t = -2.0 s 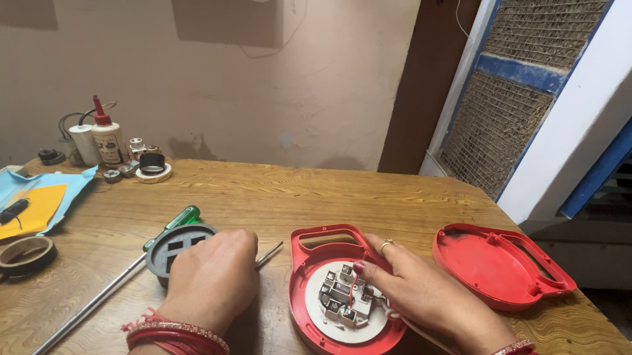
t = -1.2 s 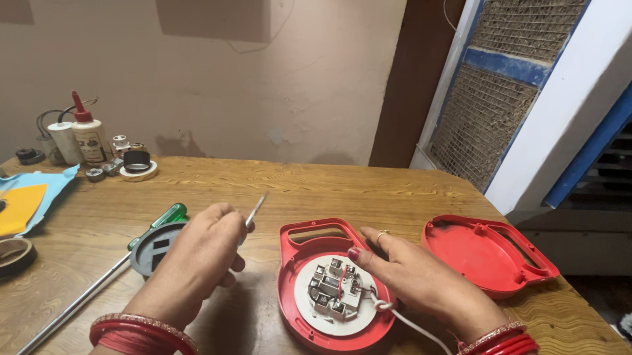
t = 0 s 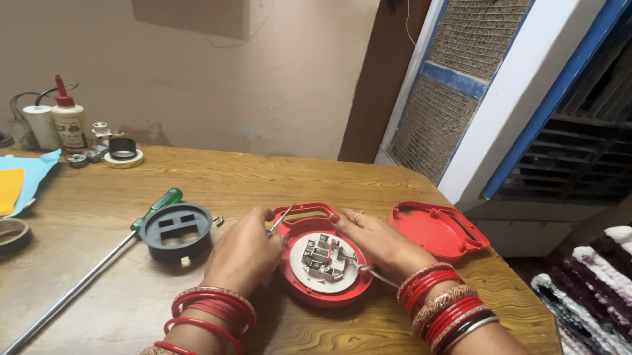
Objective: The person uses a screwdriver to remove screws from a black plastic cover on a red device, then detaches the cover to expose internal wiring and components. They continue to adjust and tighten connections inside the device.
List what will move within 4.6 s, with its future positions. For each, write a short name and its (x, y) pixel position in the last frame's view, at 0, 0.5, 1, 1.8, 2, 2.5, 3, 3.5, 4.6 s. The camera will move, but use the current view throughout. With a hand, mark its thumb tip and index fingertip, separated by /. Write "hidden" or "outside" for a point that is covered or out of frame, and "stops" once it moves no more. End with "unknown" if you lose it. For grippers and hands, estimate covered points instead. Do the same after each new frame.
small clear-handled tester screwdriver: (273, 230) (247, 232) (249, 232) (225, 243) hidden hidden hidden hidden (233, 249)
left hand: (278, 233)/(267, 212) (236, 247)/(234, 247) (234, 260)/(233, 255) (130, 50)/(219, 68) outside/(260, 29) outside/(285, 28) outside/(261, 20) outside/(270, 17) (224, 262)/(220, 258)
right hand: (335, 216)/(328, 226) (335, 218)/(338, 217) (332, 226)/(347, 213) (499, 83)/(448, 92) (456, 70)/(427, 80) (432, 73)/(415, 82) (434, 73)/(415, 76) (444, 71)/(425, 67) (309, 221)/(328, 224)

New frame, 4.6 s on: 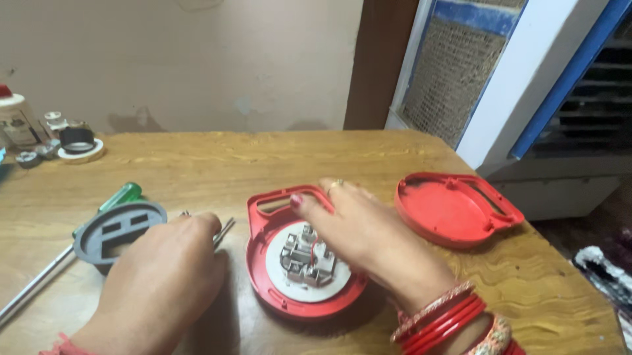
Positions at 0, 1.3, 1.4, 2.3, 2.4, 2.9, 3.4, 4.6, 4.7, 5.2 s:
small clear-handled tester screwdriver: (219, 237) (245, 224) (239, 223) (242, 228) (245, 231) (257, 236) (253, 224) (247, 210) (250, 211) (255, 215)
left hand: (206, 254)/(204, 249) (249, 228)/(239, 226) (239, 231)/(229, 221) (240, 232)/(236, 218) (244, 235)/(244, 221) (253, 240)/(253, 221) (247, 230)/(250, 215) (230, 191)/(225, 178) (231, 192)/(226, 179) (236, 195)/(231, 185)
right hand: (299, 200)/(325, 202) (309, 177)/(308, 196) (313, 176)/(310, 190) (312, 178)/(314, 202) (312, 180)/(317, 203) (317, 215)/(321, 213) (325, 228)/(326, 222) (322, 221)/(328, 220) stops

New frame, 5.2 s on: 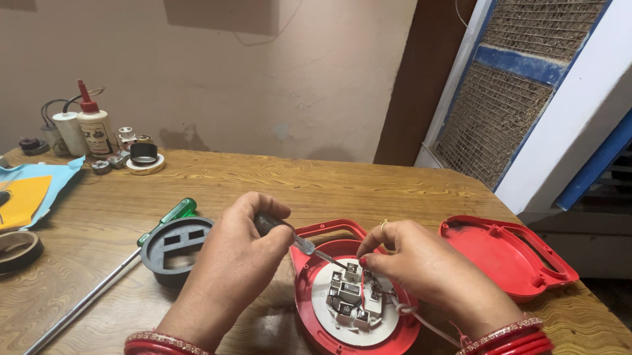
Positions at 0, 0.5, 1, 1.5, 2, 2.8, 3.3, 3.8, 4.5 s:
small clear-handled tester screwdriver: (301, 244) (298, 248) (291, 240) (310, 246) (314, 248) (335, 262) (329, 290) (310, 288) (306, 264)
left hand: (290, 224)/(283, 213) (282, 232)/(283, 230) (277, 225)/(275, 219) (302, 231)/(294, 231) (308, 235)/(295, 236) (356, 270)/(329, 253) (307, 306)/(303, 287) (297, 310)/(300, 277) (302, 268)/(286, 256)

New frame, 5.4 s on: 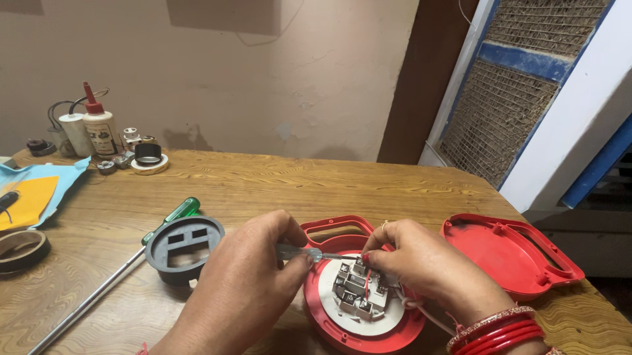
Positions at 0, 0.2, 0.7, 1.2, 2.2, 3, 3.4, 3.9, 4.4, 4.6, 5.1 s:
small clear-handled tester screwdriver: (312, 254) (309, 256) (312, 257) (326, 255) (339, 255) (303, 227) (331, 224) (377, 194) (405, 206) (399, 210) (394, 207)
left hand: (309, 258)/(294, 251) (310, 257)/(296, 246) (308, 260)/(296, 250) (316, 260)/(311, 253) (320, 257)/(325, 254) (298, 231)/(289, 225) (332, 224)/(319, 203) (327, 219)/(312, 195) (319, 250)/(317, 221) (320, 254)/(316, 223) (316, 259)/(321, 236)
right hand: (361, 256)/(370, 260) (363, 256)/(372, 261) (363, 258)/(371, 260) (367, 252)/(368, 260) (367, 257)/(371, 261) (362, 252)/(366, 256) (354, 230)/(336, 205) (381, 200)/(370, 187) (408, 194)/(416, 180) (401, 197)/(406, 187) (394, 207)/(392, 190)

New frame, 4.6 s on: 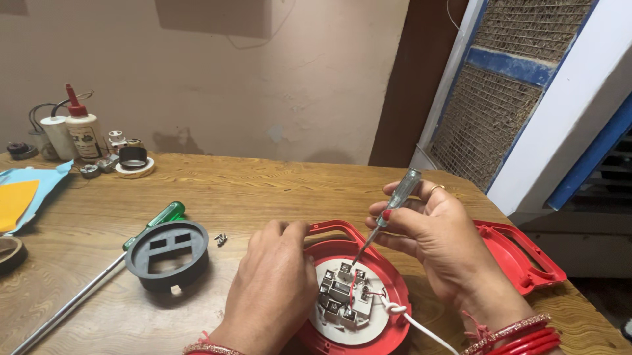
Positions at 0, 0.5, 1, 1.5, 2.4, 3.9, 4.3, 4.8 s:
small clear-handled tester screwdriver: (386, 214) (381, 212) (372, 218) (377, 223) (386, 218) (373, 216) (368, 221) (367, 224)
left hand: (307, 259)/(304, 228) (303, 264)/(308, 241) (305, 264)/(308, 243) stops
right hand: (388, 202)/(393, 192) (381, 212)/(380, 195) (371, 224)/(367, 206) (374, 237)/(368, 224) (385, 206)/(385, 196) (373, 224)/(362, 210) (366, 230)/(355, 217) (365, 233)/(354, 224)

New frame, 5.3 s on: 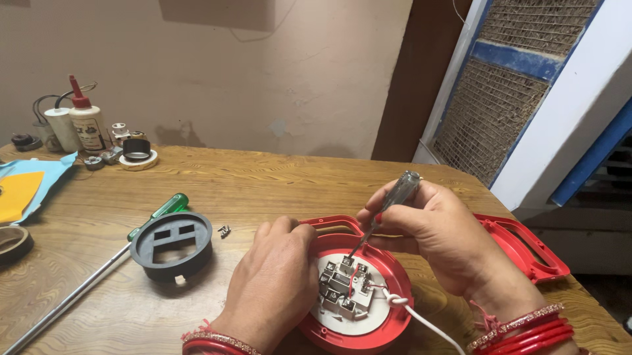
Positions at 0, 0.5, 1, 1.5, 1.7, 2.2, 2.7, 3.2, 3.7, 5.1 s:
small clear-handled tester screwdriver: (383, 213) (386, 212) (379, 209) (369, 212) (371, 211) (381, 211) (371, 199) (336, 203) (296, 191) (272, 261)
left hand: (309, 256)/(311, 239) (308, 260)/(311, 236) (309, 258)/(311, 238) (309, 257)/(310, 239) (308, 257)/(310, 239) (311, 257)/(311, 236) (322, 225)/(319, 216) (330, 229)/(332, 214) (308, 199)/(306, 204) (266, 260)/(257, 255)
right hand: (385, 211)/(377, 206) (387, 202)/(384, 198) (376, 202)/(373, 194) (367, 221)/(356, 210) (370, 216)/(360, 206) (383, 200)/(377, 196) (374, 188)/(366, 177) (328, 208)/(320, 203) (329, 225)/(317, 223) (337, 261)/(337, 247)

